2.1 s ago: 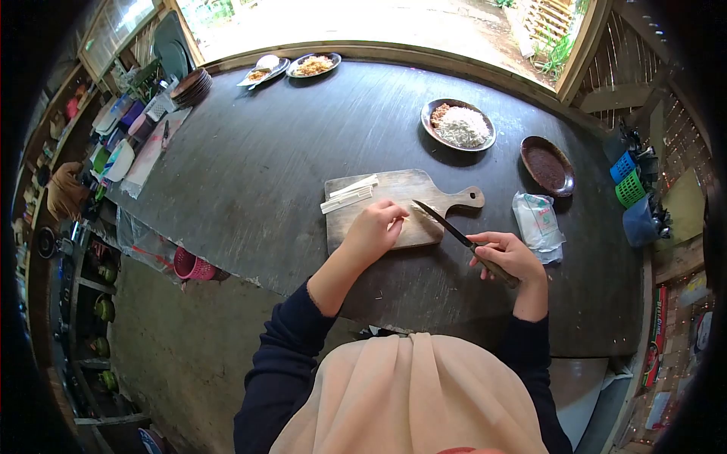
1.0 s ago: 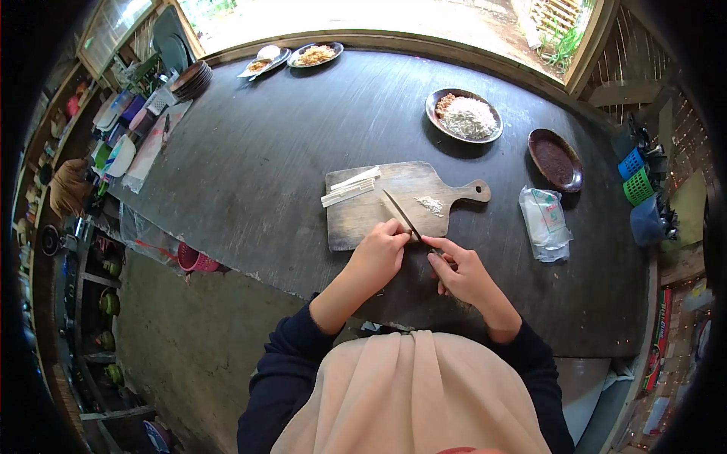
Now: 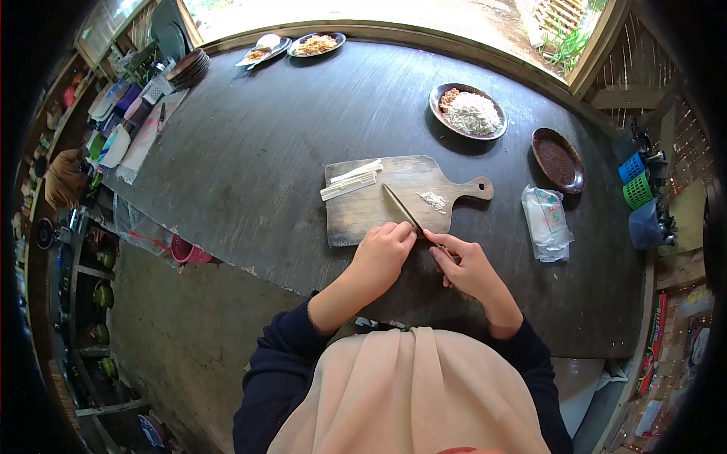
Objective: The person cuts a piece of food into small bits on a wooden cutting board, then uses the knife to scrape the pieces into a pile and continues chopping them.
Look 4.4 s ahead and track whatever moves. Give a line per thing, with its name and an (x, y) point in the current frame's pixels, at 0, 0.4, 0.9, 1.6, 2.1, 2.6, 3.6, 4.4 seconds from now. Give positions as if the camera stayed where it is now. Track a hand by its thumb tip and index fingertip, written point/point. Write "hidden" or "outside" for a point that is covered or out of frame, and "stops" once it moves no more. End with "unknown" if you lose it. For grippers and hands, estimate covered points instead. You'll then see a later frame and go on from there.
kitchen knife with dark blade and wooden handle: (420, 230) (421, 231) (421, 232) (422, 232) (442, 235) (428, 228) stops
right hand: (433, 252)/(425, 234) (434, 253)/(426, 235) (435, 255)/(426, 237) (435, 253)/(426, 237) (447, 260)/(440, 234) (435, 251)/(427, 225) stops

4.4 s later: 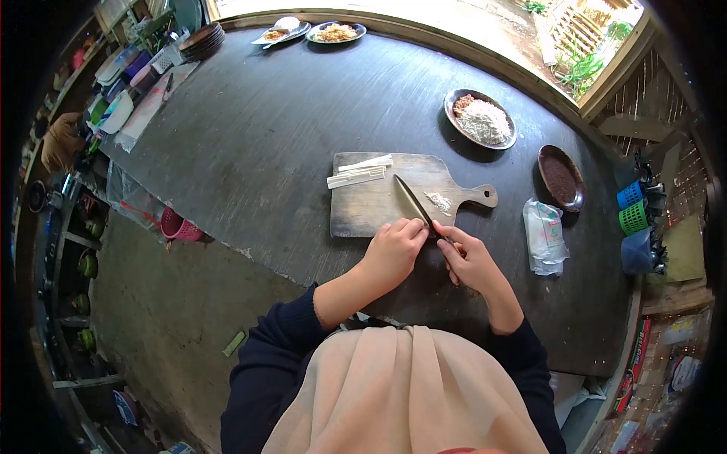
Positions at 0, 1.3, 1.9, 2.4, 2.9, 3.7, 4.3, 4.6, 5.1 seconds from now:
kitchen knife with dark blade and wooden handle: (431, 224) (451, 258) (450, 256) (454, 261) stops
right hand: (439, 246)/(432, 227) (464, 289)/(457, 263) (464, 284)/(455, 260) (467, 290)/(459, 265) (470, 293)/(461, 269) (470, 290)/(460, 267) stops

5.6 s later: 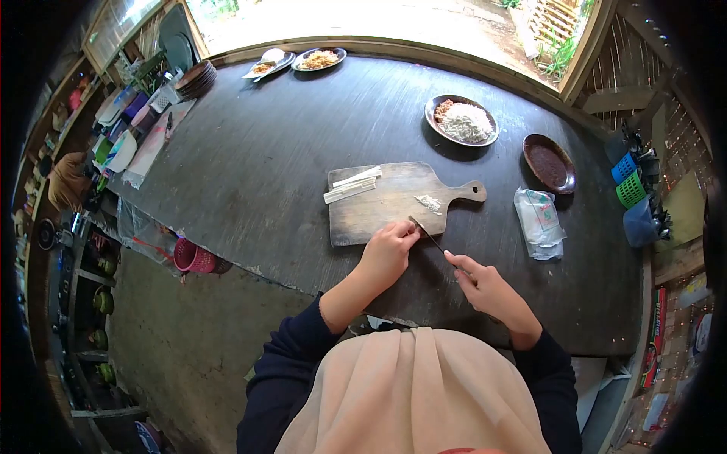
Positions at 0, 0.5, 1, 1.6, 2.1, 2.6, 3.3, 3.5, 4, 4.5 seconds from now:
right hand: (460, 275)/(449, 256) (458, 274)/(448, 254) (459, 275)/(448, 256) (456, 272)/(446, 253) (451, 272)/(441, 251) (452, 274)/(443, 255) (451, 271)/(443, 256) (451, 272)/(443, 256) (449, 273)/(441, 257) (445, 268)/(439, 254)

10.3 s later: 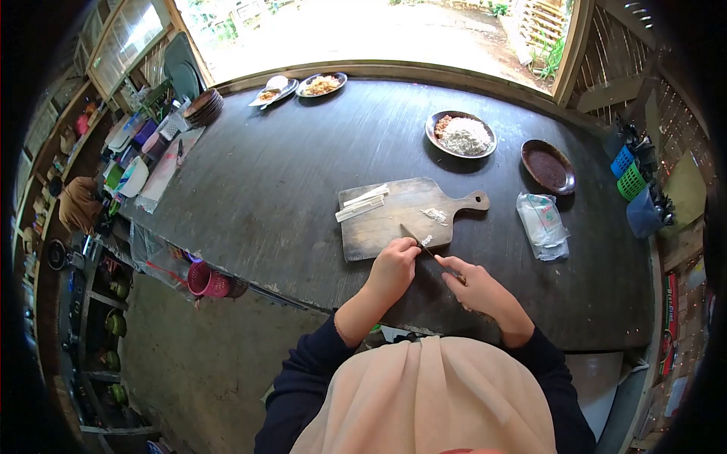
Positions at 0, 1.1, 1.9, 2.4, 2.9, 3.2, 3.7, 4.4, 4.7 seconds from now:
right hand: (445, 277)/(438, 260) (443, 273)/(435, 255) (449, 263)/(436, 248) (449, 256)/(438, 238) (451, 267)/(443, 250) stops

